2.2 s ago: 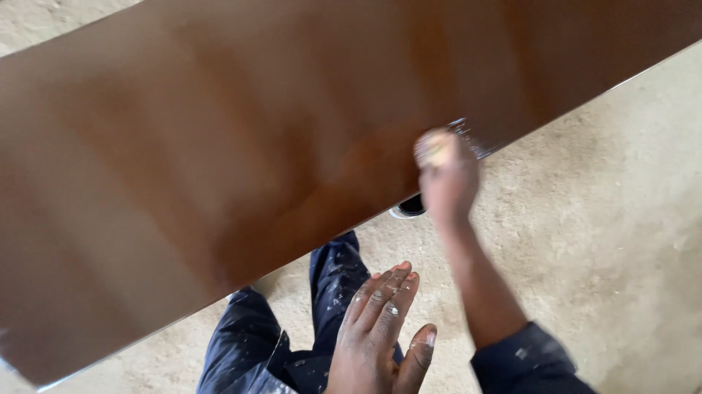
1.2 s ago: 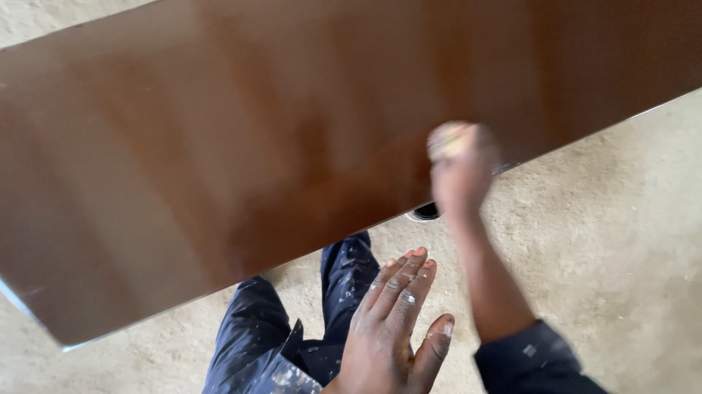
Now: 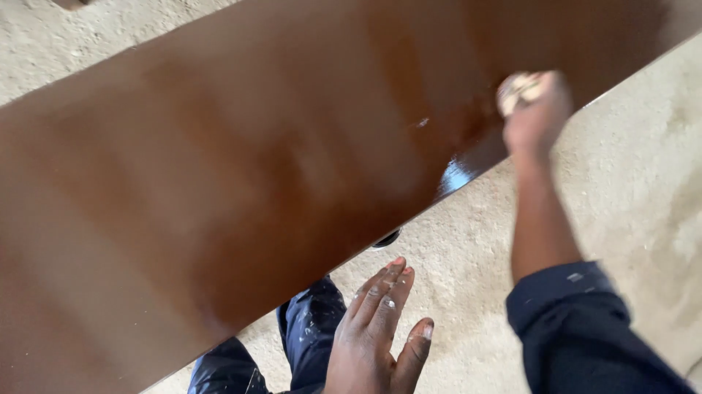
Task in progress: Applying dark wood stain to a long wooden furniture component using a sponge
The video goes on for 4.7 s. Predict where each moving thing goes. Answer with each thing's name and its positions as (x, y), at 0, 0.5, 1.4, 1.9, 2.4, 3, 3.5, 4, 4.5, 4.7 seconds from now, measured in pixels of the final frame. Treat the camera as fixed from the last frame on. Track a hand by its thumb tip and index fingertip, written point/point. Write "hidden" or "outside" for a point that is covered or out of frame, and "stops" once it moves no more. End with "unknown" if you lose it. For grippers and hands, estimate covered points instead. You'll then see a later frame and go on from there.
stain-soaked cloth-wrapped sponge pad: (518, 93) (332, 169) (402, 267) (479, 86) (437, 245) (383, 257) (389, 257) (359, 292) (305, 305) (303, 305)
purple can of dark stain with white handle: (386, 239) (386, 239) (386, 239) (386, 239) (386, 239) (386, 239) (369, 221) (346, 247) (292, 284) (283, 290)
left hand: (426, 322)/(411, 271) outside/(349, 359) outside/(380, 350) (471, 301)/(445, 261) (434, 299)/(426, 285) (354, 224)/(340, 219) (348, 242)/(346, 233) (324, 267)/(322, 256) (287, 308)/(282, 294) (276, 316)/(276, 310)
right hand: (531, 93)/(531, 85) (338, 164)/(346, 155) (417, 273)/(414, 259) (489, 81)/(490, 75) (448, 235)/(443, 232) (386, 264)/(385, 260) (394, 262)/(393, 256) (361, 300)/(366, 290) (313, 307)/(314, 299) (307, 312)/(313, 300)

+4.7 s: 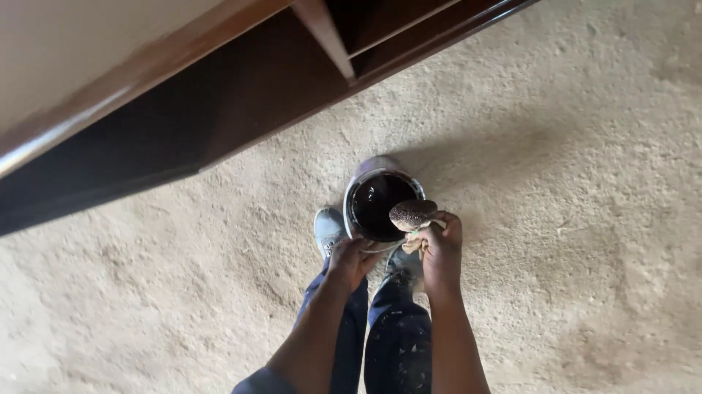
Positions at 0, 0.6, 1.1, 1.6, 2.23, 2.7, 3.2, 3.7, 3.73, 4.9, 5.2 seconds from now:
stain-soaked cloth-wrapped sponge pad: (414, 218) (389, 205) (397, 190) (398, 190) (396, 200) (386, 209) (412, 240) (38, 210) (32, 202) outside outside
purple can of dark stain with white handle: (384, 202) (365, 201) stops
left hand: (369, 238)/(369, 233) (357, 279)/(359, 258) (338, 278)/(343, 257) (333, 275)/(340, 256) (335, 271)/(344, 257) (331, 265)/(345, 253) (271, 316)/(285, 289) outside outside unknown
right hand: (420, 228)/(432, 214) (386, 206)/(396, 192) (404, 194)/(403, 188) (407, 193)/(406, 193) (410, 179)/(410, 189) (387, 189)/(390, 191) (416, 230)/(415, 252) outside/(84, 158) outside/(74, 154) outside outside

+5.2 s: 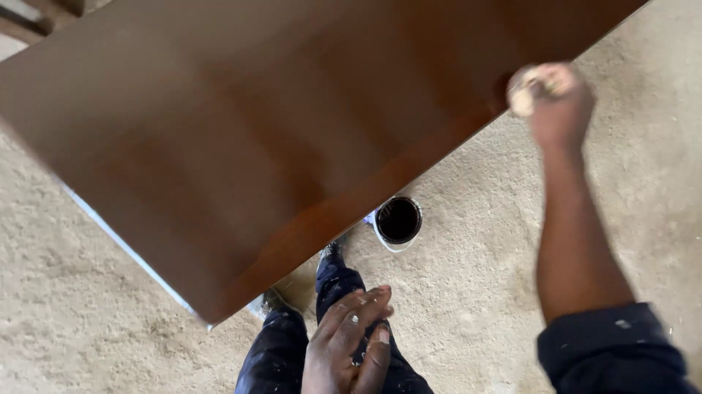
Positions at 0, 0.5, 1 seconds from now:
stain-soaked cloth-wrapped sponge pad: (529, 91) (327, 234) (290, 259)
left hand: (380, 330)/(386, 291) outside/(359, 372) outside
right hand: (533, 83)/(536, 74) (325, 234)/(329, 225) (296, 277)/(282, 249)

